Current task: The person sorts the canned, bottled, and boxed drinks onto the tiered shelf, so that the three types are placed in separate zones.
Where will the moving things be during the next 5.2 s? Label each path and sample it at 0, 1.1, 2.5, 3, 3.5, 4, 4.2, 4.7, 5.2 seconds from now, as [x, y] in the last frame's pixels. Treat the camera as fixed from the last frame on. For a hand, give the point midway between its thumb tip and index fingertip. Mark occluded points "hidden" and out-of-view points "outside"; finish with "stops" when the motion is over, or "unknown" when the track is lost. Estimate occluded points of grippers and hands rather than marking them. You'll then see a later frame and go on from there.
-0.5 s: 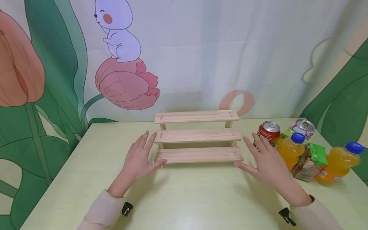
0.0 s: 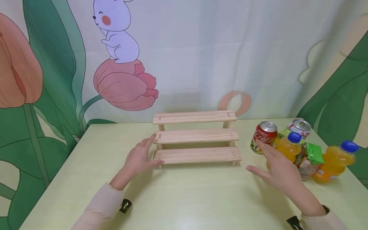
orange soda bottle with blue cap: [288, 149] [288, 149] [284, 155] [283, 156] [279, 157] [271, 151] [267, 148] [260, 139] [253, 130]
right hand: [246, 150] [281, 152] [285, 134] [284, 133] [280, 134] [272, 128] [269, 125] [261, 115] [255, 107]

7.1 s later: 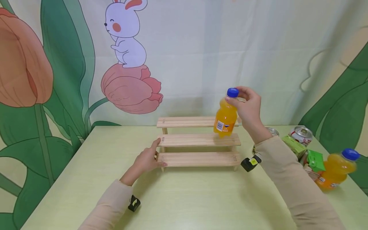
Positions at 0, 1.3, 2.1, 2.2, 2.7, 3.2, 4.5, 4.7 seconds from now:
orange soda bottle with blue cap: [226, 115] [209, 106] [197, 105] [195, 104] [188, 104] stops
right hand: [226, 95] [209, 87] [196, 85] [194, 85] [186, 86] [184, 86] [189, 92] [190, 93]

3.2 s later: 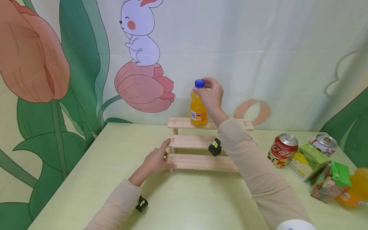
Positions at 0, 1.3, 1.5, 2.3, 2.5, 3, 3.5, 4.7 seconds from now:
right hand: [197, 86] [202, 93] [203, 94] [208, 103] [208, 106] [211, 114] [215, 123] [229, 137]

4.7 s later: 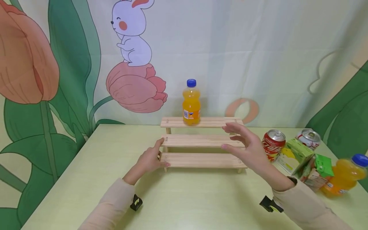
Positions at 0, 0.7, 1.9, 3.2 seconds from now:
right hand: [221, 134] [233, 138] [265, 138] [305, 135]

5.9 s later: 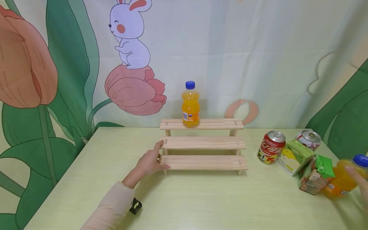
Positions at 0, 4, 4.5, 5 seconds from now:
orange soda bottle with blue cap: [345, 177] hidden hidden [334, 154]

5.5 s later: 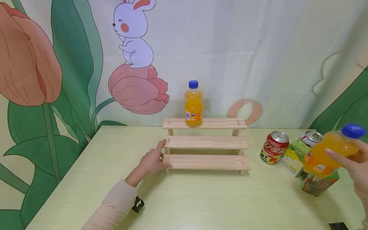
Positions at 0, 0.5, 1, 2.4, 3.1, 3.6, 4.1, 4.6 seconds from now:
orange soda bottle with blue cap: [331, 152] [318, 150] [303, 147] [267, 134] [256, 126] [251, 118] [245, 111] [236, 108]
right hand: [320, 140] [309, 138] [294, 136] [261, 124] [251, 116] [246, 109] [240, 101] [231, 100]

